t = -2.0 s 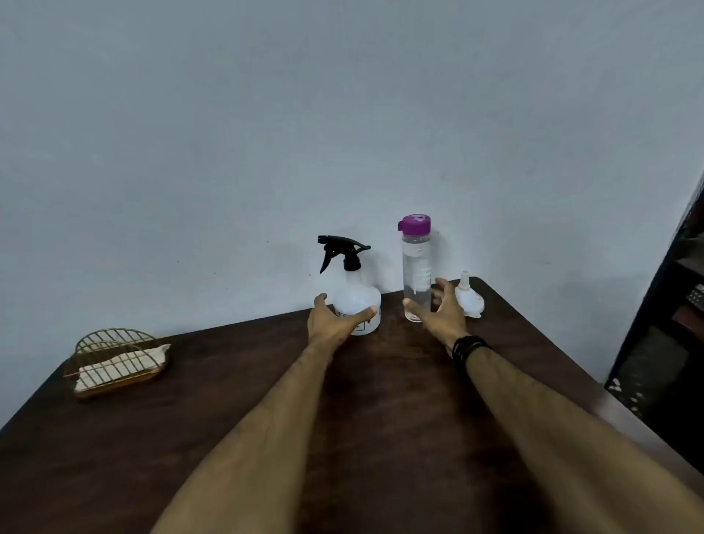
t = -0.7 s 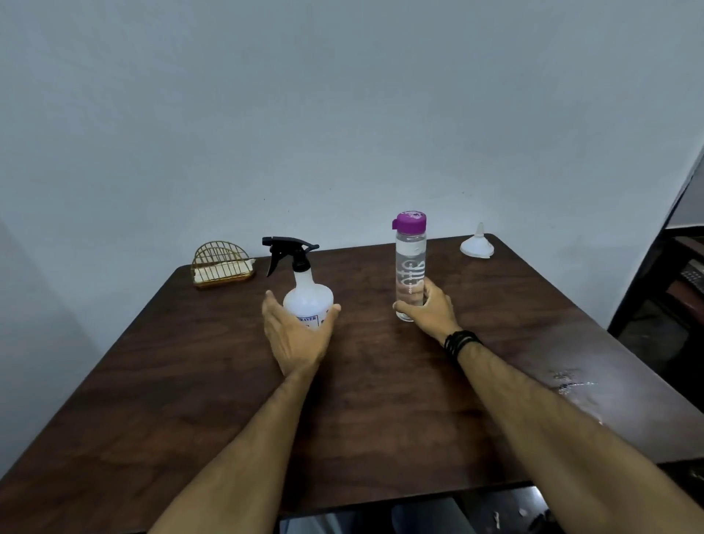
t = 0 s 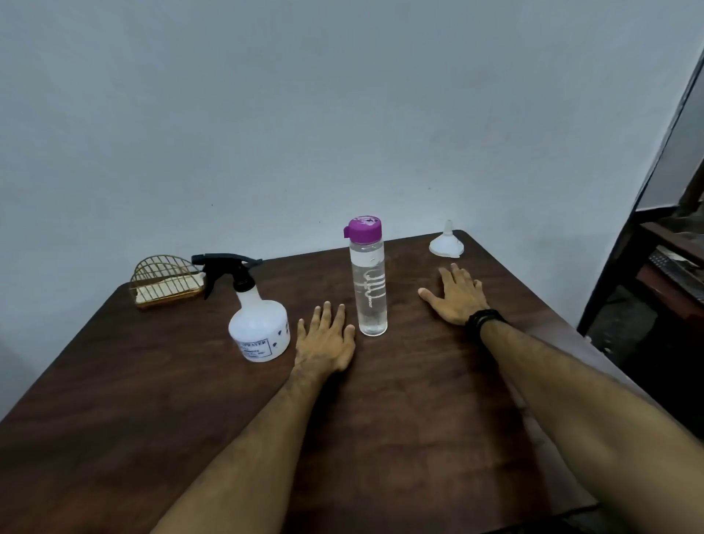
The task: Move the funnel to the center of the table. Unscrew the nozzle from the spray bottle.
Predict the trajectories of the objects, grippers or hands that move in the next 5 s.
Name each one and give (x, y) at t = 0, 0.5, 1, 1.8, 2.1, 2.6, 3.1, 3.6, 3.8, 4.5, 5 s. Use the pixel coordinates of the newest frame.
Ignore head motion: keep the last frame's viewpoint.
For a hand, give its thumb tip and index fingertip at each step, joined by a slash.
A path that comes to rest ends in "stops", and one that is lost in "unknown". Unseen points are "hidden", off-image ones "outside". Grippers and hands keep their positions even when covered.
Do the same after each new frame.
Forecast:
white spray bottle: (259, 328) (259, 328) (259, 328) (259, 328) (259, 328) (268, 322) (279, 326) (267, 326) (262, 330) (260, 331) (251, 329)
black spray nozzle with tube: (227, 268) (227, 268) (227, 268) (227, 268) (227, 268) (234, 260) (244, 265) (253, 269) (253, 272) (257, 266) (132, 193)
white plastic funnel: (447, 243) (447, 243) (430, 275) (417, 306) (429, 307) stops
left hand: (350, 323)/(340, 302) (354, 311)/(342, 291) (353, 313)/(339, 295) (278, 323)/(252, 315) (244, 290)/(219, 292) (256, 278)/(254, 272) (284, 279)/(259, 281) (232, 282)/(252, 275) (252, 294)/(243, 281) (266, 288)/(264, 279) (161, 201)/(166, 204)
right hand: (421, 288)/(443, 269) (416, 259)/(430, 239) (420, 288)/(418, 274) (391, 314)/(397, 303) (278, 356)/(289, 320) (249, 346)/(268, 303) (265, 342)/(275, 302) (257, 347)/(277, 301) (252, 352)/(271, 305) stops

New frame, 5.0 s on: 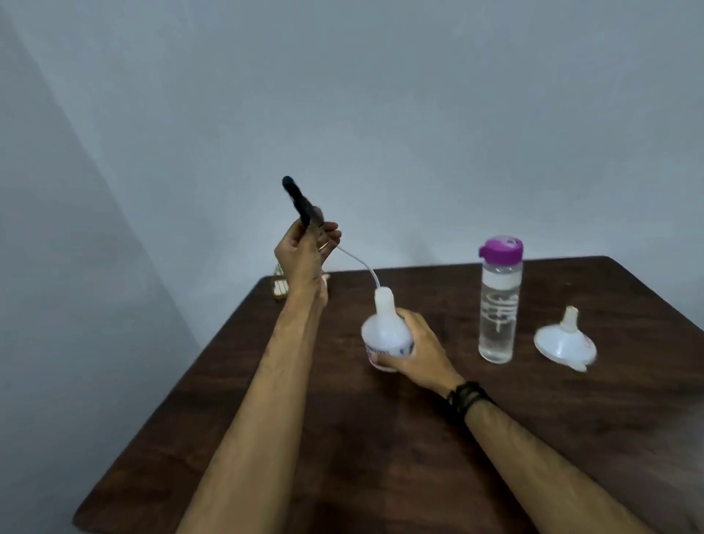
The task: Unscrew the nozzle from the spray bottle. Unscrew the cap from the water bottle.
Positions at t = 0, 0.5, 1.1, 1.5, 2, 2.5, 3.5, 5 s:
white spray bottle: (386, 336) (384, 341) (384, 345) (402, 341) stops
black spray nozzle with tube: (305, 208) (301, 314) (331, 356) (314, 361) stops
left hand: (322, 214)/(324, 217) (302, 323)/(298, 333) (319, 352)/(291, 334) (408, 299)/(379, 288) (517, 269)/(477, 238) (517, 259)/(496, 236) (504, 276)/(495, 232) (547, 246)/(496, 238)
right hand: (372, 358)/(390, 312) (373, 360)/(390, 314) (371, 360)/(396, 312) (444, 327)/(453, 322) (480, 314)/(505, 288) (476, 317)/(494, 300) (470, 323)/(502, 300) (472, 323)/(496, 299)

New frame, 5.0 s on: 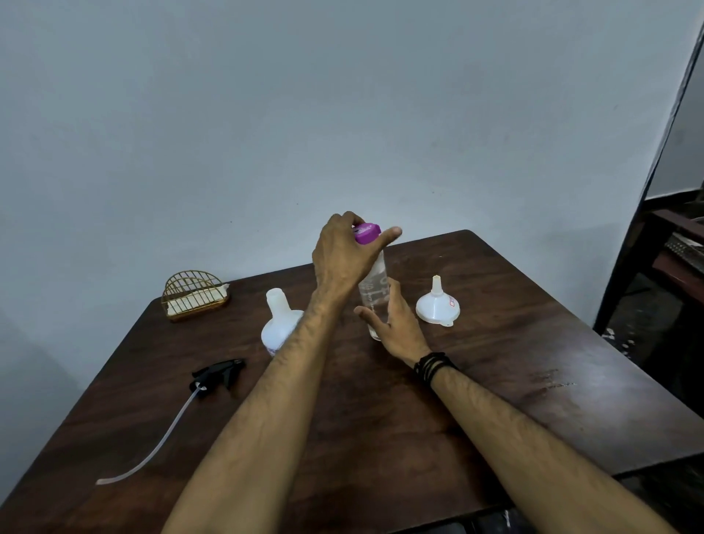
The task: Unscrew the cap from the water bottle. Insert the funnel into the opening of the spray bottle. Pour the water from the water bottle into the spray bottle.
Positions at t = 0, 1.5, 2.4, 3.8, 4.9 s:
white spray bottle: (280, 328) (280, 328) (285, 347) (293, 338) (305, 339)
clear water bottle: (375, 287) (377, 284) (377, 284) (377, 284) (366, 246)
purple bottle cap: (366, 232) (225, 411) stops
white plastic funnel: (438, 305) (419, 327) (268, 280) (261, 277) (261, 277)
left hand: (399, 228)/(363, 226) (294, 351)/(252, 337) (298, 313)/(288, 312) (300, 278)/(293, 277) (308, 290)/(310, 288)
right hand: (355, 304)/(376, 279) (423, 298)/(427, 311) (291, 299)/(296, 289) (335, 283)/(383, 245) (341, 255)/(326, 230)

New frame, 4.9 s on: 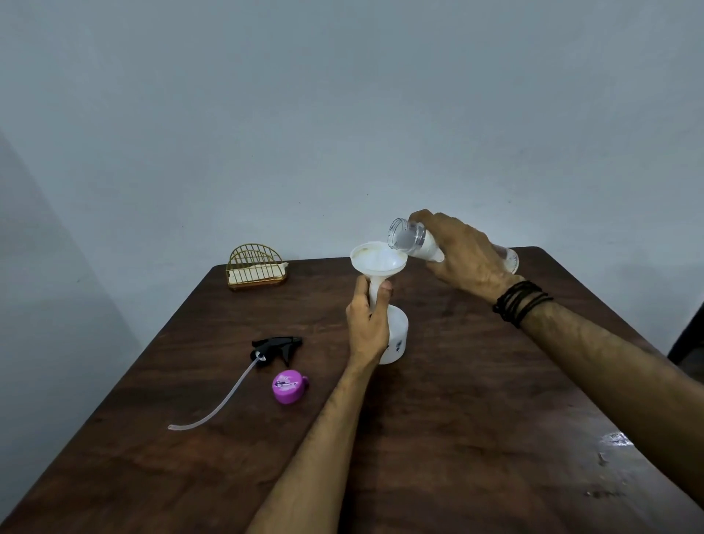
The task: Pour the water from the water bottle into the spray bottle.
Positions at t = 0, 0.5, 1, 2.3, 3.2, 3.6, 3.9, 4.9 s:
clear water bottle: (451, 247) (459, 239) (466, 232) (471, 226) (469, 224) (469, 223) (469, 221) (471, 213)
right hand: (426, 252)/(414, 224) (439, 246)/(418, 217) (450, 244)/(423, 211) (457, 240)/(426, 207) (456, 237)/(423, 208) (458, 237)/(423, 208) (458, 236)/(423, 211) (459, 227)/(423, 209)

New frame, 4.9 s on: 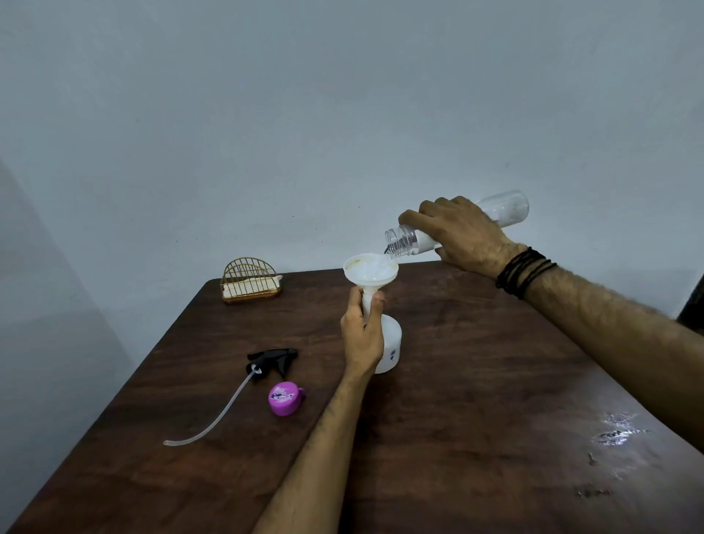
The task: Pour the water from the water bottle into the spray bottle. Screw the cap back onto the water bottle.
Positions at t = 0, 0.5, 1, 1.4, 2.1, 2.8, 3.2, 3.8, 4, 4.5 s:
white spray bottle: (388, 341) (389, 341) (389, 341) (390, 340) (398, 331) (393, 328) stops
clear water bottle: (458, 225) (455, 220) (452, 212) (448, 210) (442, 310) (344, 338) (336, 334) (337, 339) stops
purple bottle cap: (285, 399) (285, 399) (285, 399) (285, 399) (285, 399) (293, 398) (294, 288) (324, 284) stops
left hand: (376, 293)/(378, 294) (377, 293)/(377, 292) (377, 291)/(376, 288) (378, 290)/(376, 282) (396, 291)/(382, 282) (304, 395)/(300, 371) (306, 283)/(296, 269) (338, 292)/(324, 260) (327, 292)/(307, 261) (346, 287)/(330, 267)
right hand: (447, 238)/(412, 221) (444, 232)/(407, 221) (444, 221)/(404, 218) (433, 213)/(398, 218) (415, 314)/(421, 274) (318, 344)/(326, 305) (310, 341)/(320, 296) (309, 338)/(320, 292) stops

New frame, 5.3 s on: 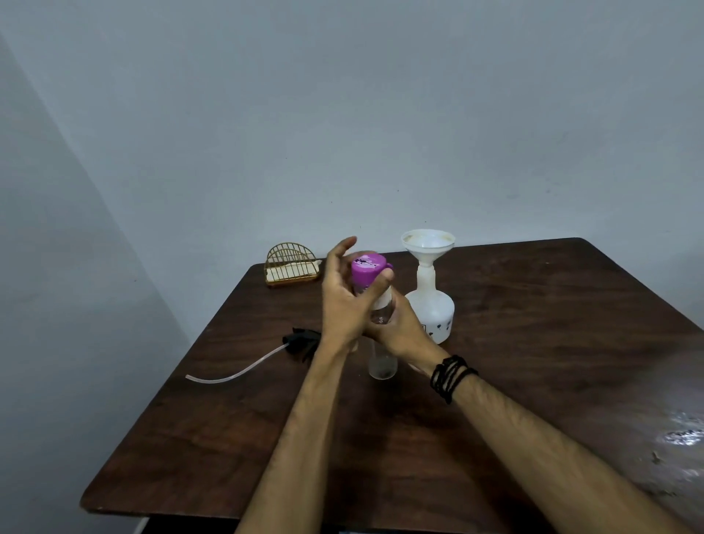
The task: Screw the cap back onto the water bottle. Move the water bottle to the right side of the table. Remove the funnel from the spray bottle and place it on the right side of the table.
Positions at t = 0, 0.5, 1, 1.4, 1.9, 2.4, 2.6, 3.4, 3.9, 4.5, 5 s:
clear water bottle: (381, 323) (382, 323) (408, 326) (427, 331) (525, 310) (553, 265) (539, 248) (524, 226) stops
purple bottle cap: (370, 269) (373, 269) (402, 271) (425, 272) (526, 250) (554, 214) (538, 202) (521, 185) stops
white plastic funnel: (428, 244) (428, 244) (428, 244) (428, 244) (428, 244) (428, 244) (428, 244) (428, 244) (428, 244) (446, 227) (526, 259)
left hand: (394, 275)/(359, 241) (386, 272)/(356, 252) (380, 305)/(380, 308) (335, 352)/(303, 327) (425, 353)/(384, 326) (526, 355)/(497, 321) (528, 328)/(495, 299) (527, 322)/(494, 296) (478, 328)/(471, 322) (451, 310)/(411, 291) (523, 358)/(509, 317)
right hand: (349, 321)/(358, 283) (352, 329)/(356, 306) (382, 336)/(388, 315) (402, 355)/(411, 341) (486, 334)/(494, 313) (513, 287)/(532, 265) (501, 271)/(520, 255) (497, 253)/(537, 246) (477, 282)/(484, 288) (428, 248)/(422, 251) (531, 270)/(541, 260)

